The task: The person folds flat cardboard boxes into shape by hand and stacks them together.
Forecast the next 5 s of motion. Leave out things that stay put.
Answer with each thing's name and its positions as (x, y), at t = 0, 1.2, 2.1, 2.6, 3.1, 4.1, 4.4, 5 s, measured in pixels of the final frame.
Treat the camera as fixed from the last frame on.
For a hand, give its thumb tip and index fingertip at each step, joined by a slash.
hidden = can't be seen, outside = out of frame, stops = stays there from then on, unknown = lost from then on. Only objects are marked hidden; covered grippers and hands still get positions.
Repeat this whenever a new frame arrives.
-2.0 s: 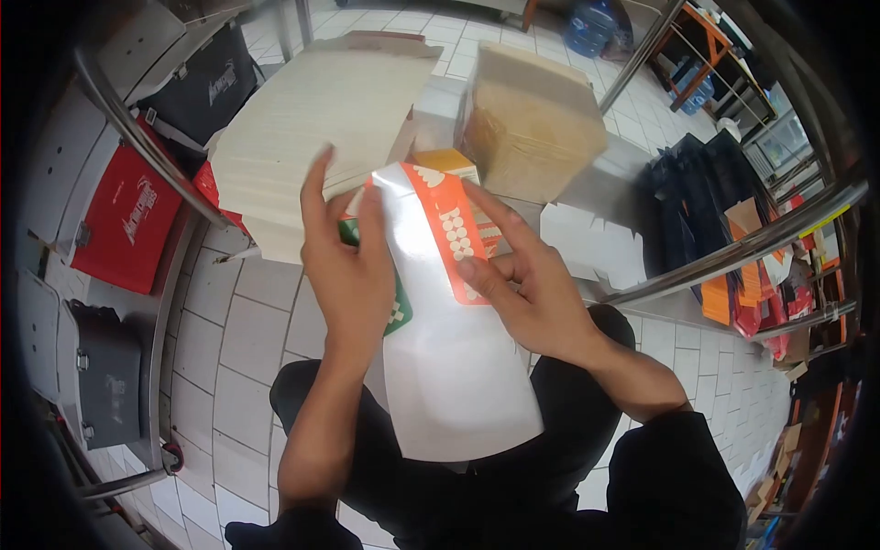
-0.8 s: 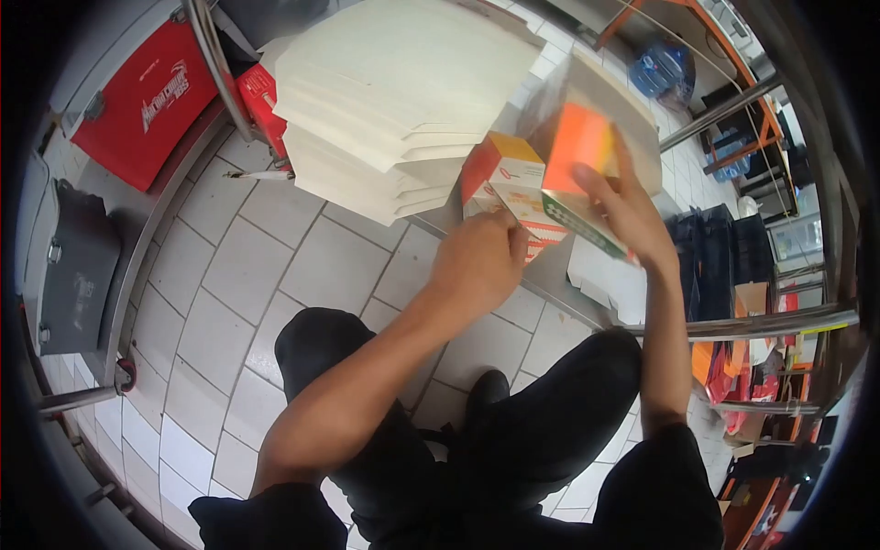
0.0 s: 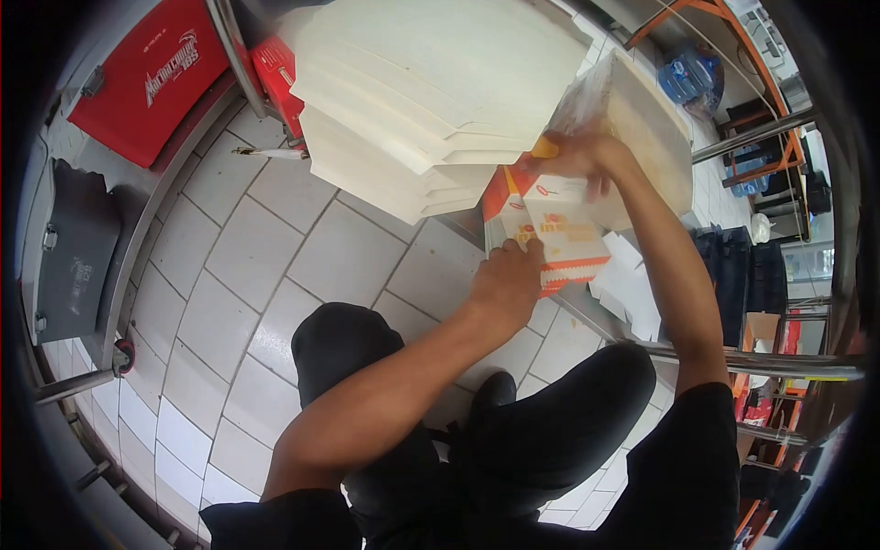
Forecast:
yellow, orange and green food box: (553, 206) (542, 214) (567, 225) (575, 222) (591, 227) hidden hidden (704, 234)
yellow, orange and green food box: (628, 286) (628, 286) (634, 287) (607, 274) (648, 296) (603, 210) (617, 237) (602, 246)
stack of folded food boxes: (543, 247) (540, 273) (542, 277) (551, 275) (564, 282) hidden hidden hidden
left hand: (534, 286)/(525, 250) (519, 253)/(519, 225) (552, 263)/(514, 245) (562, 231)/(517, 197) (568, 225)/(531, 177) (636, 304)/(628, 218) (600, 216)/(567, 128) (613, 182)/(629, 65)
right hand: (523, 165)/(551, 138) (521, 218)/(572, 162) (588, 263)/(605, 249) (598, 251)/(604, 241) (660, 241)/(667, 242) (677, 280)/(762, 196) (731, 232)/(798, 204) (684, 276)/(657, 262)

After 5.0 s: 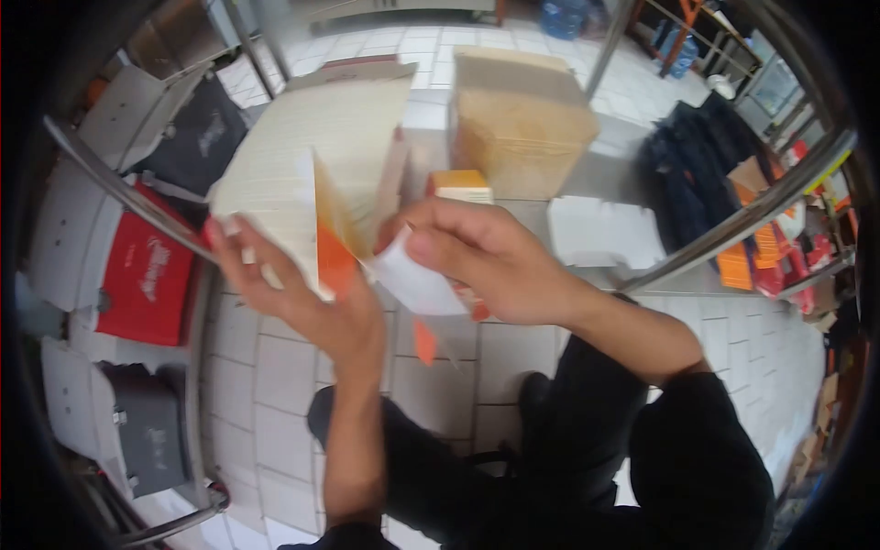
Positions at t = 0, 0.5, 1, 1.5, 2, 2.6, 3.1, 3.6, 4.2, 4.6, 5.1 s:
yellow, orange and green food box: (378, 261) (383, 303) (384, 390) (326, 455) (301, 488) (279, 469) (324, 429) (322, 431) (289, 461) (360, 480) (315, 433)
left hand: (324, 232)/(230, 220) (406, 289)/(350, 217) (423, 295)/(390, 236) (364, 333)/(340, 296) (288, 312)/(282, 270) (341, 334)/(319, 307) (378, 298)/(365, 280) (421, 303)/(394, 296) (316, 289)/(336, 282) (318, 322)/(297, 286) (401, 346)/(363, 280)
right hand: (413, 246)/(401, 249) (443, 264)/(434, 233) (488, 216)/(474, 192) (428, 232)/(408, 216) (395, 303)/(407, 285) (428, 243)/(395, 233) (424, 261)/(444, 266) (433, 266)/(454, 284) (434, 247)/(421, 151) (438, 233)/(397, 207) (436, 229)/(416, 219)

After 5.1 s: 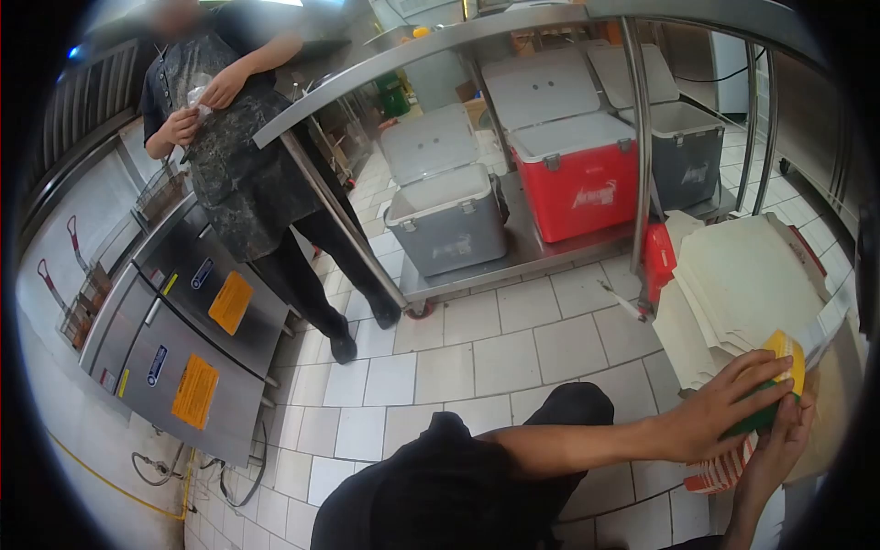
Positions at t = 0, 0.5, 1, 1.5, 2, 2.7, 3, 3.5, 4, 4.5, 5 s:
yellow, orange and green food box: (767, 399) (750, 412) (740, 411) (751, 400) (771, 393) (726, 429) (803, 343) (731, 331) (697, 384) (696, 364) (765, 329)
left hand: (735, 426)/(784, 383) (738, 400)/(759, 363) (727, 387)/(725, 399) (728, 381)/(724, 396) (735, 424)/(749, 394) (744, 401)/(738, 389) (717, 513)/(706, 496) (727, 347)/(723, 312) (733, 392)/(747, 355) (724, 394)/(733, 370) (719, 344)/(720, 334)
right hand: (790, 402)/(786, 390) (789, 388)/(790, 374) (754, 393)/(747, 390) (760, 396)/(749, 403) (746, 403)/(753, 393) (732, 423)/(735, 410) (785, 402)/(779, 388) (789, 390)/(792, 386) (770, 412)/(772, 406) (744, 424)/(751, 422) (773, 398)/(789, 372)

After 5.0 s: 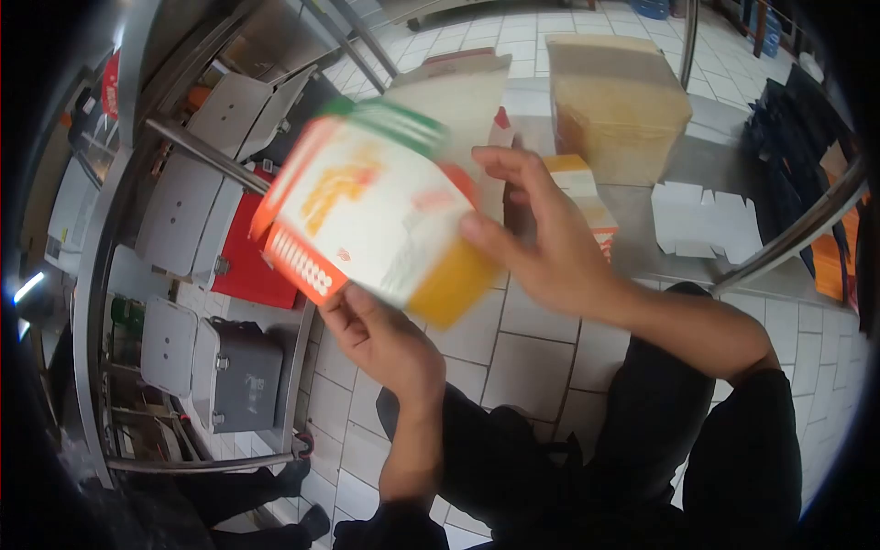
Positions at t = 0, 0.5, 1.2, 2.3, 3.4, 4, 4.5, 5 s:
yellow, orange and green food box: (378, 213) (489, 186) (546, 223) (473, 267) (458, 312) (479, 328) (482, 334) (492, 345)
left hand: (350, 289)/(353, 273) (457, 270)/(446, 232) (423, 269)/(426, 267) (410, 269)/(421, 248) (429, 281)/(372, 259) (461, 299)/(457, 284) (466, 309)/(464, 273) (470, 300)/(453, 282)
right hand: (476, 230)/(468, 187) (488, 217)/(459, 210) (477, 249)/(461, 239) (517, 249)/(499, 211) (521, 227)/(506, 197) (534, 270)/(506, 255) (523, 286)/(486, 254) (529, 281)/(497, 251)

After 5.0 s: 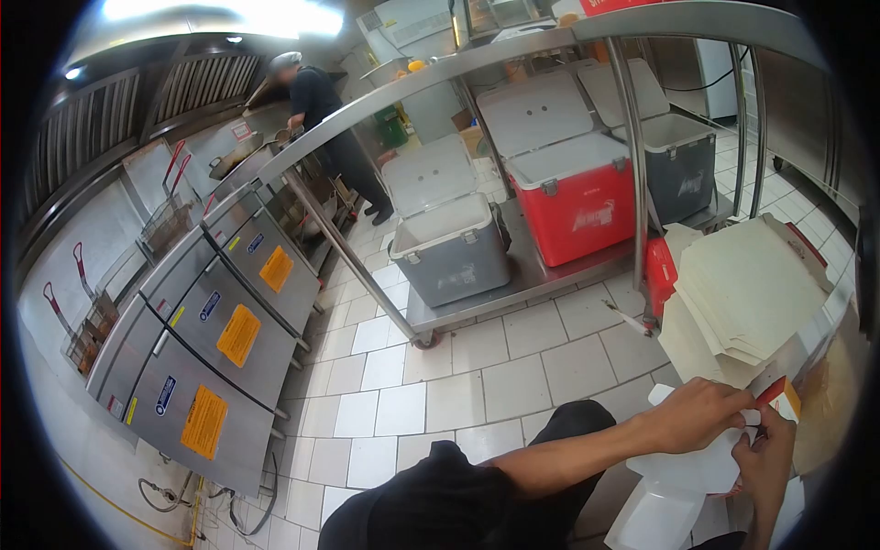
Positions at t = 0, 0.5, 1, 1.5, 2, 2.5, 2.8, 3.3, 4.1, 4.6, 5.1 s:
yellow, orange and green food box: (698, 461) (697, 459) (702, 439) (723, 430) (711, 424) (723, 431) (726, 425) (741, 425) (749, 417) (736, 375) (721, 435)
left hand: (734, 426)/(741, 407) (737, 415)/(740, 399) (735, 384)/(746, 355) (739, 389)/(740, 366) (735, 369)/(733, 359) (748, 387)/(753, 376) (739, 398)/(743, 378) (745, 403)/(742, 383) (749, 399)/(756, 380) (748, 384)/(751, 368) (749, 421)/(756, 401)
right hand: (745, 448)/(752, 413) (746, 433)/(758, 401) (756, 408)/(747, 402) (761, 404)/(763, 403) (778, 391)/(763, 392) (770, 406)/(765, 418) (768, 414)/(761, 425) (760, 421)/(760, 426) (771, 408)/(775, 405) (733, 417)/(742, 396) (772, 389)/(765, 387)

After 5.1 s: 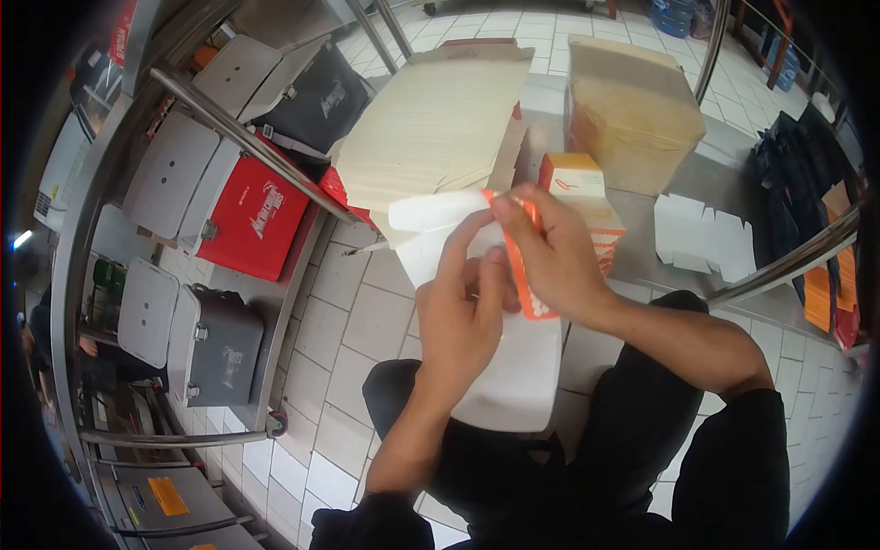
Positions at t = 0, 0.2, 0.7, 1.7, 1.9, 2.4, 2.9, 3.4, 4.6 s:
yellow, orange and green food box: (488, 302) (511, 283) (506, 261) (498, 244) (499, 243) (511, 240) (503, 257) (509, 246) (452, 289)
left hand: (505, 261)/(496, 233) (455, 252)/(433, 224) (461, 244)/(444, 230) (444, 252)/(444, 237) (451, 253)/(452, 239) (451, 256)/(453, 242) (506, 300)/(461, 251) (510, 318)/(496, 238) (385, 222)/(328, 201)
right hand: (500, 207)/(496, 208) (526, 167)/(522, 181) (563, 145)/(564, 125) (482, 244)/(482, 241) (484, 241)/(478, 234) (493, 247)/(490, 224) (494, 258)/(475, 237) (498, 292)/(475, 275) (507, 286)/(481, 232)

